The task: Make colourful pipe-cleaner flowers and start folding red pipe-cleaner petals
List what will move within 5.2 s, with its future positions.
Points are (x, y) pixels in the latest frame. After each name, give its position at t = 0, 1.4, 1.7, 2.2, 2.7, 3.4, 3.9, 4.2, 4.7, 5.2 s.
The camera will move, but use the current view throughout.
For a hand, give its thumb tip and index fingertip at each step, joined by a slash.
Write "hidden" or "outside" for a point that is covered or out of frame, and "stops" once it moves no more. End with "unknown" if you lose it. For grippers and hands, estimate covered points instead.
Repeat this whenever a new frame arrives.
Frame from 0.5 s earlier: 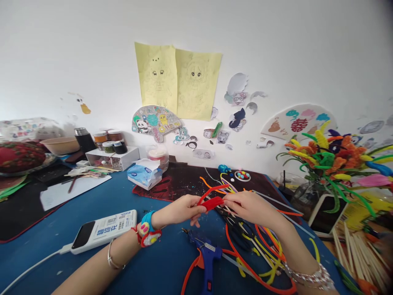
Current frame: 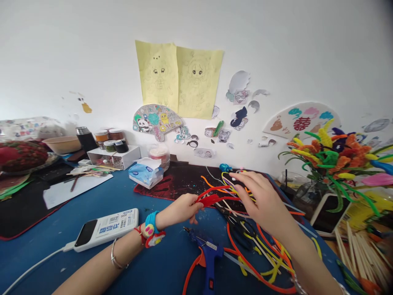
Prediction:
red pipe-cleaner petal bundle: (211, 199) (209, 206) (208, 207) (206, 217) (202, 225) (205, 237) (207, 231) (206, 227) (205, 225) (208, 222)
left hand: (204, 205)/(203, 212) (210, 206)/(199, 212) (205, 205)/(198, 212) (202, 217)/(197, 224) (198, 225)/(196, 234) (203, 246)/(208, 249) (203, 239)/(193, 249) (203, 237)/(185, 246) (198, 234)/(193, 243) (212, 231)/(208, 234)
right hand: (238, 186)/(230, 175) (215, 204)/(220, 215) (215, 203)/(219, 216) (207, 213)/(199, 219) (200, 221)/(202, 237) (210, 243)/(216, 257) (218, 230)/(225, 240) (216, 224)/(226, 232) (214, 223)/(225, 230) (212, 222)/(222, 231)

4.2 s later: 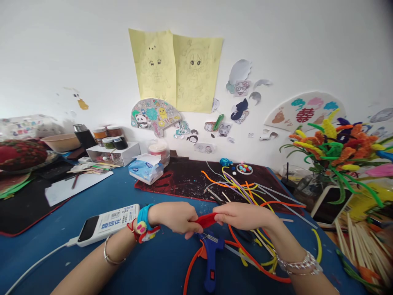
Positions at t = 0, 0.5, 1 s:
left hand: (204, 231)/(186, 240) (198, 228)/(194, 237) (213, 225)/(208, 227)

